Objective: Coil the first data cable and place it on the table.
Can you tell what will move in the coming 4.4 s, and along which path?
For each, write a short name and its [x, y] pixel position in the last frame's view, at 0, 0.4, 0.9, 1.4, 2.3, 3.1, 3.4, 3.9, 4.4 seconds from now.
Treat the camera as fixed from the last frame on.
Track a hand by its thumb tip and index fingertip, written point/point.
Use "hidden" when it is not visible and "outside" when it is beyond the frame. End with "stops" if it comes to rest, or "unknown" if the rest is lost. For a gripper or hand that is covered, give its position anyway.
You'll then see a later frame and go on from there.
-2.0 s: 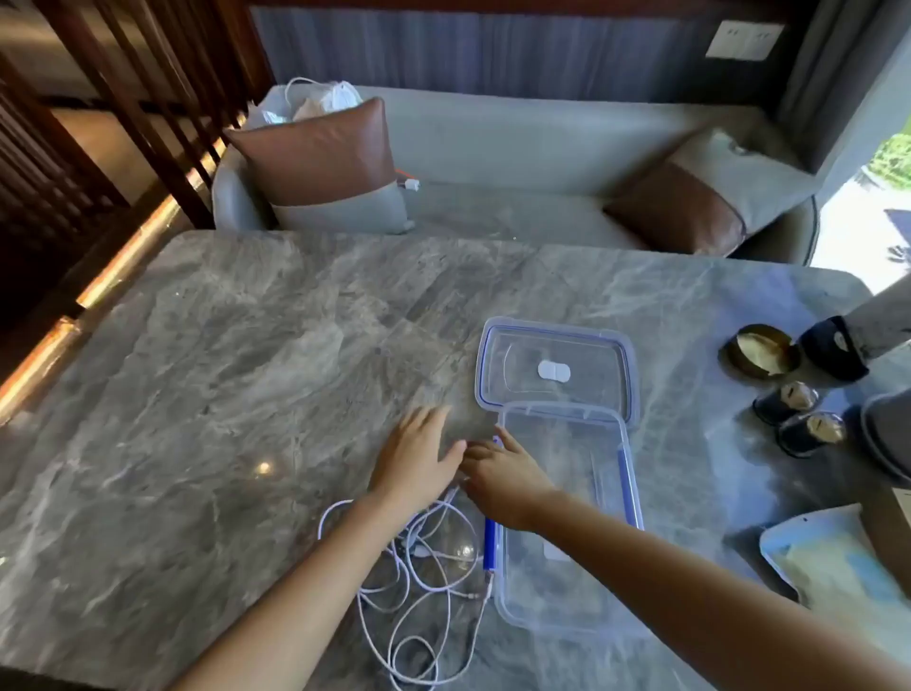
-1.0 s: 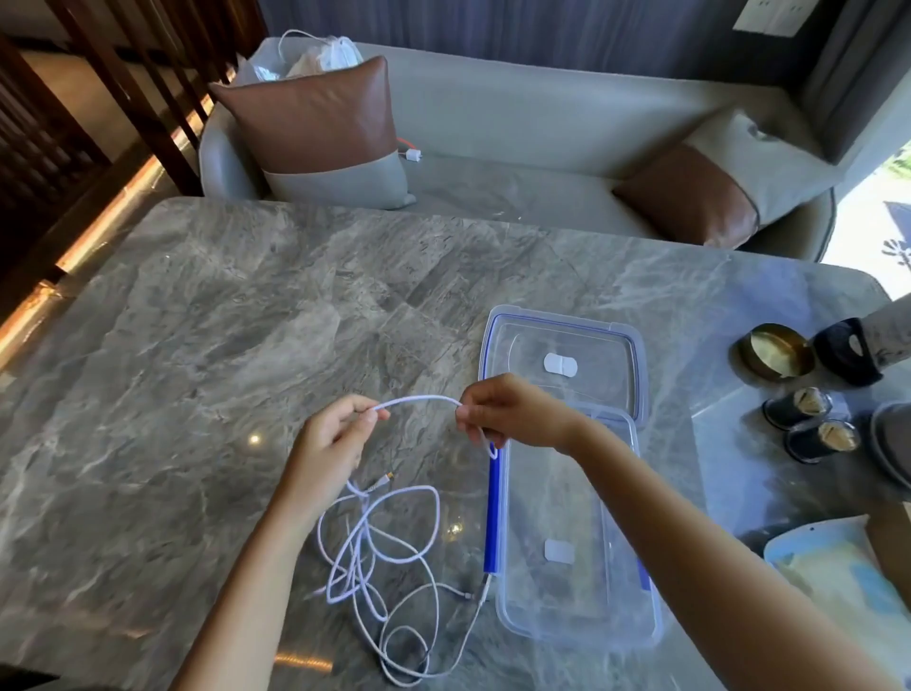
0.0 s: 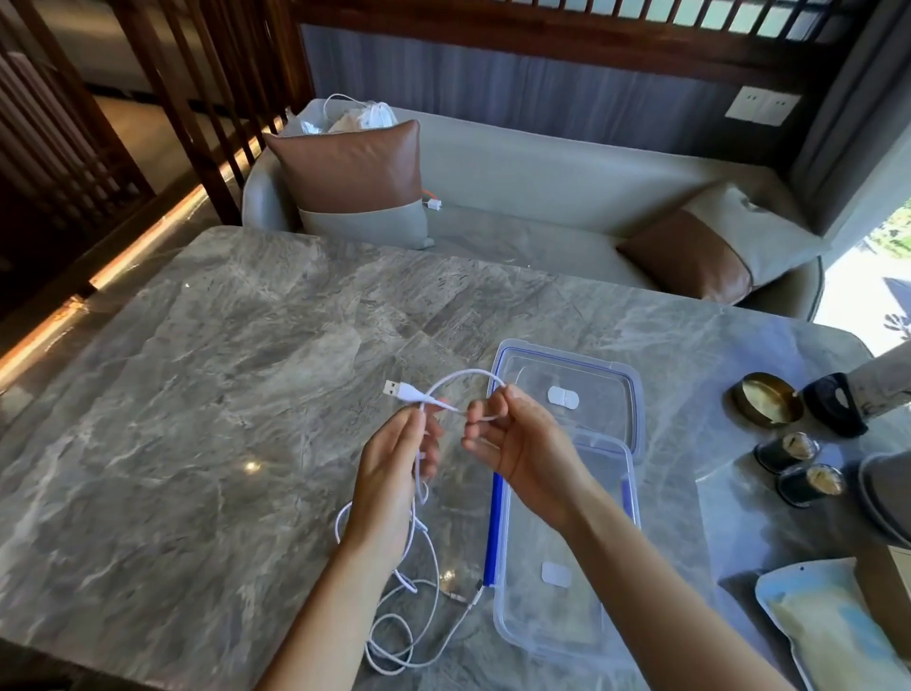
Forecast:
white USB cable: [434, 420] [418, 427] [408, 456] [429, 475] [449, 474] [414, 460] [422, 475] [435, 490] [446, 473]
left hand: [425, 410]/[450, 408] [388, 394]/[414, 410] [370, 409]/[400, 427] [416, 426]/[436, 400] [425, 440]/[449, 464] [378, 419]/[390, 439] [388, 437]/[406, 461] [413, 458]/[439, 440] [419, 451]/[436, 464]
right hand: [498, 387]/[501, 414] [449, 439]/[426, 477] [430, 469]/[414, 455] [437, 472]/[418, 489] [462, 434]/[452, 466] [449, 470]/[411, 526] [450, 460]/[423, 462] [441, 484]/[439, 503] [459, 464]/[447, 468]

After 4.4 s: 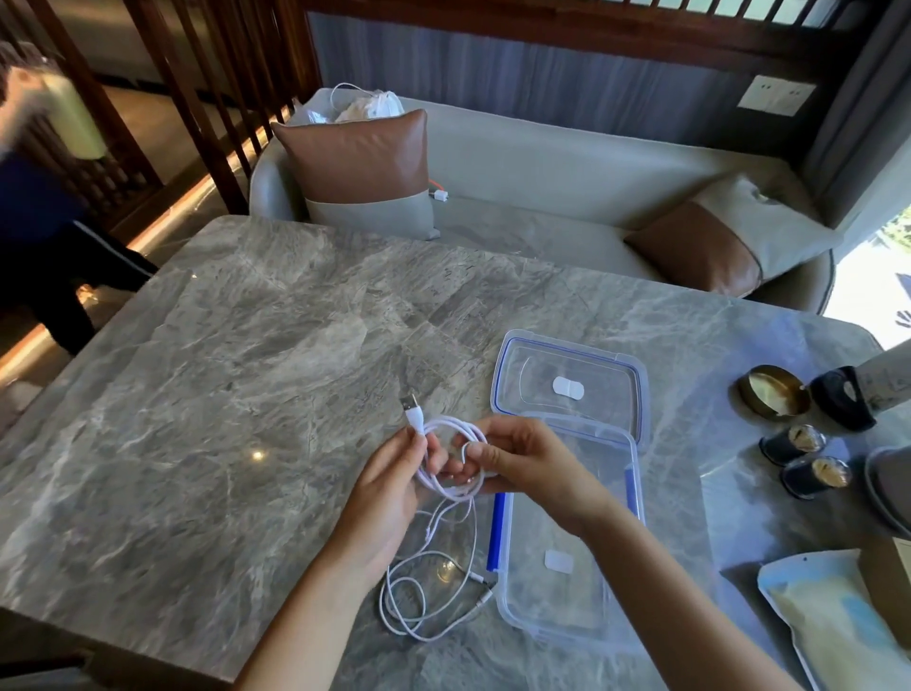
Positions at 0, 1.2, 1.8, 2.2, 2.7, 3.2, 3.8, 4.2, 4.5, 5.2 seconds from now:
white USB cable: [453, 457] [444, 492] [449, 458] [470, 488] [447, 477] [466, 487] [457, 494] [453, 477] [448, 465] [460, 468]
left hand: [426, 436]/[443, 449] [433, 452]/[444, 441] [427, 432]/[440, 432] [447, 458]/[464, 461] [410, 440]/[425, 459] [459, 457]/[471, 466] [436, 458]/[437, 471] [434, 452]/[430, 442] [423, 435]/[420, 435] [440, 462]/[455, 456]
right hand: [465, 449]/[453, 452] [470, 439]/[445, 466] [466, 467]/[472, 503] [465, 473]/[452, 475] [551, 395]/[546, 399] [465, 466]/[470, 462] [486, 410]/[490, 408] [463, 452]/[452, 443] [463, 444]/[458, 438] [464, 435]/[454, 437]

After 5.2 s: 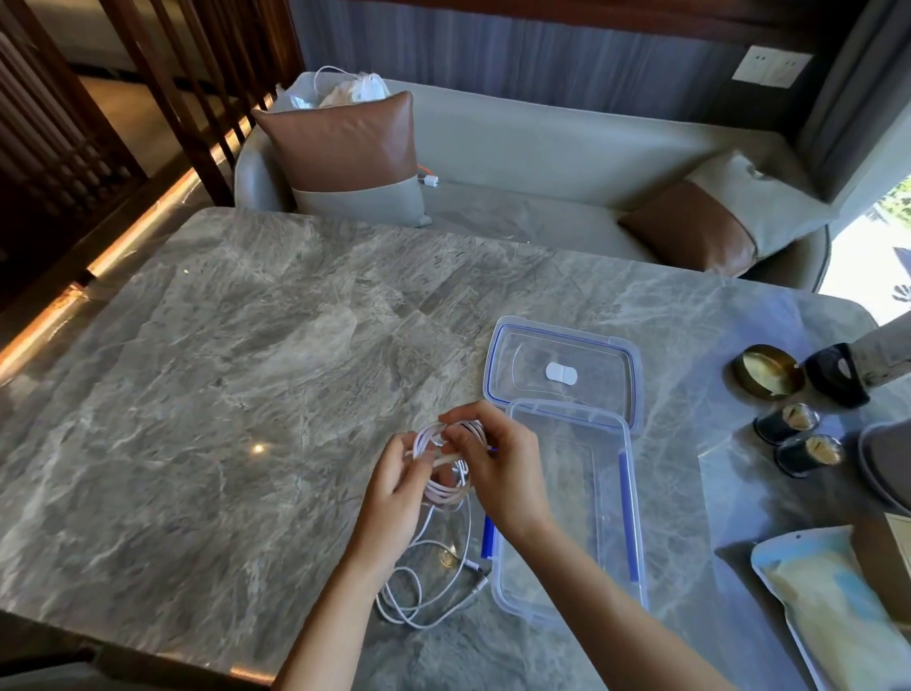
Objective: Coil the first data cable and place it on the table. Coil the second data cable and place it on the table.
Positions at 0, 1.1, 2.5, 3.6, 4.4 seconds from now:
white USB cable: [448, 459] [437, 450] [403, 400] stops
white USB cable: [426, 521] [426, 521] [433, 451] [392, 454] [387, 447]
left hand: [429, 453]/[444, 446] [413, 418]/[417, 423] [446, 430]/[436, 415] [407, 419]/[429, 422] [380, 398]/[400, 397]
right hand: [452, 426]/[441, 428] [454, 439]/[445, 424] [457, 438]/[447, 435] [473, 371]/[467, 385] [432, 445]/[405, 509]

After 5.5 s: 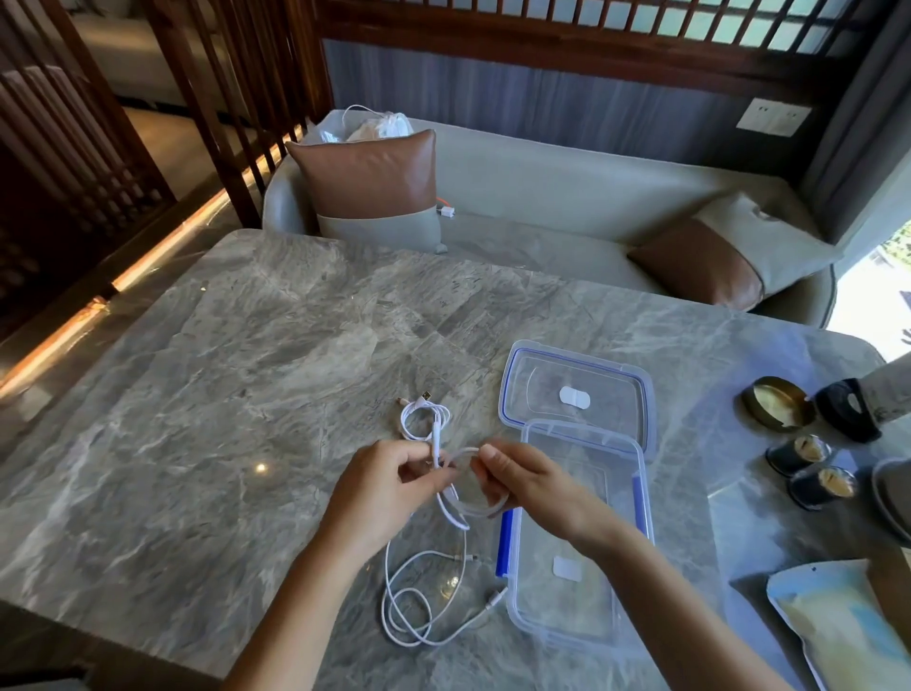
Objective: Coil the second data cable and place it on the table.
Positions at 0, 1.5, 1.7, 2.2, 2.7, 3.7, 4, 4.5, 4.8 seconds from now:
white USB cable: [470, 482] [463, 486] [472, 485] [474, 500] [480, 512] [447, 467] [451, 473] [477, 485] [475, 461]
left hand: [461, 473]/[454, 475] [438, 464]/[439, 496] [464, 461]/[471, 484] [463, 470]/[472, 482] [482, 488]/[473, 497] [435, 455]/[446, 467] [433, 465]/[445, 483] [467, 465]/[484, 482] [460, 445]/[464, 465]
right hand: [477, 444]/[484, 481] [539, 367]/[504, 362] [461, 411]/[438, 376] [450, 400]/[436, 490] [466, 391]/[430, 461] [473, 453]/[452, 485] [467, 452]/[457, 476] [484, 468]/[479, 489] [487, 439]/[482, 461]

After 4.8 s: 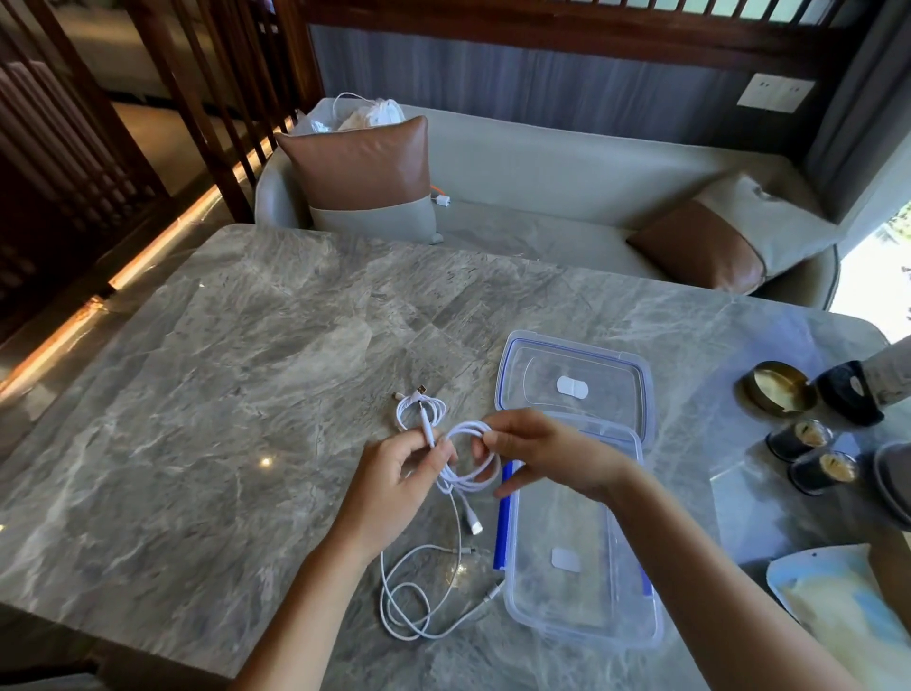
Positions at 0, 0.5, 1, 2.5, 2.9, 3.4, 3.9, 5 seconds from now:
white USB cable: [467, 457] [446, 438] [459, 438] [451, 426] [447, 421] [463, 460] [458, 465] [457, 412]
left hand: [451, 441]/[456, 462] [433, 434]/[444, 446] [445, 434]/[458, 440] [441, 433]/[451, 431] [435, 421]/[452, 425] [450, 447]/[466, 451] [439, 452]/[458, 456] [451, 414]/[459, 411]
right hand: [478, 434]/[474, 458] [484, 407]/[486, 428] [464, 434]/[460, 440] [481, 416]/[490, 411] [450, 512]/[457, 528] [482, 453]/[479, 458] [501, 481]/[494, 482] [476, 414]/[473, 400]

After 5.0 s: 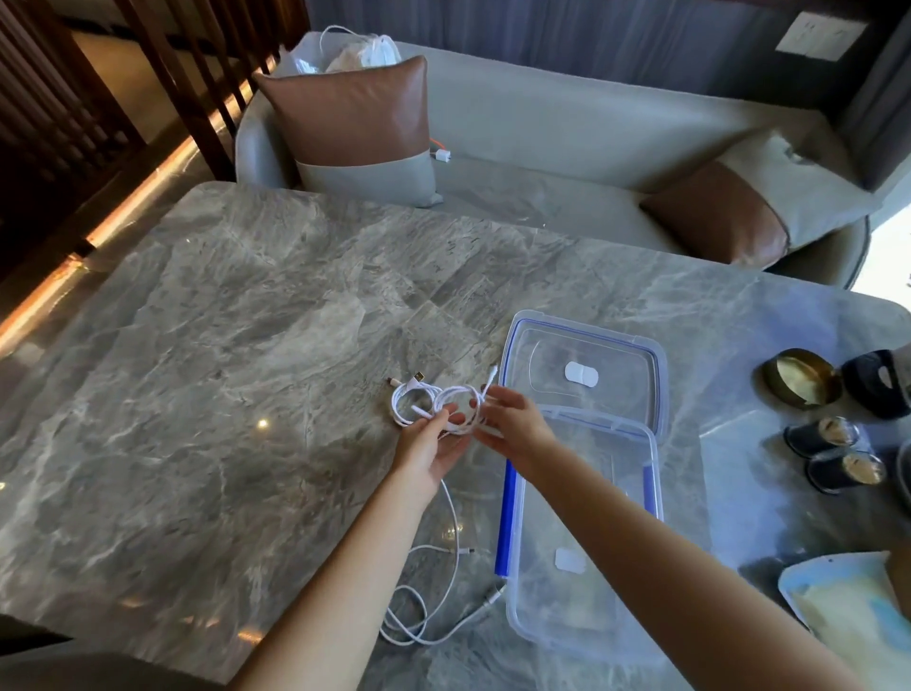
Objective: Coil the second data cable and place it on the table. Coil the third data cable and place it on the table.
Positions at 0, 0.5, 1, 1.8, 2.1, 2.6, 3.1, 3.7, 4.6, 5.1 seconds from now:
white cable with metallic plugs: [427, 596] [427, 596] [427, 596] [389, 493] [451, 532] [439, 532] [439, 564] [465, 507] [446, 459] [460, 472]
left hand: [452, 410]/[461, 407] [480, 414]/[491, 415] [434, 447]/[452, 437] [284, 447]/[279, 482] [390, 487]/[404, 479] [385, 445]/[412, 470] [401, 495]/[413, 468] [472, 455]/[496, 436] [438, 426]/[449, 437] [459, 495]/[458, 483]
right hand: [479, 411]/[476, 393] [482, 386]/[476, 380] [482, 396]/[456, 383] [476, 464]/[465, 482] [465, 482]/[439, 482] [504, 493]/[485, 471] [534, 474]/[514, 473] [508, 432]/[517, 413] [453, 513]/[420, 502] [479, 472]/[445, 486]

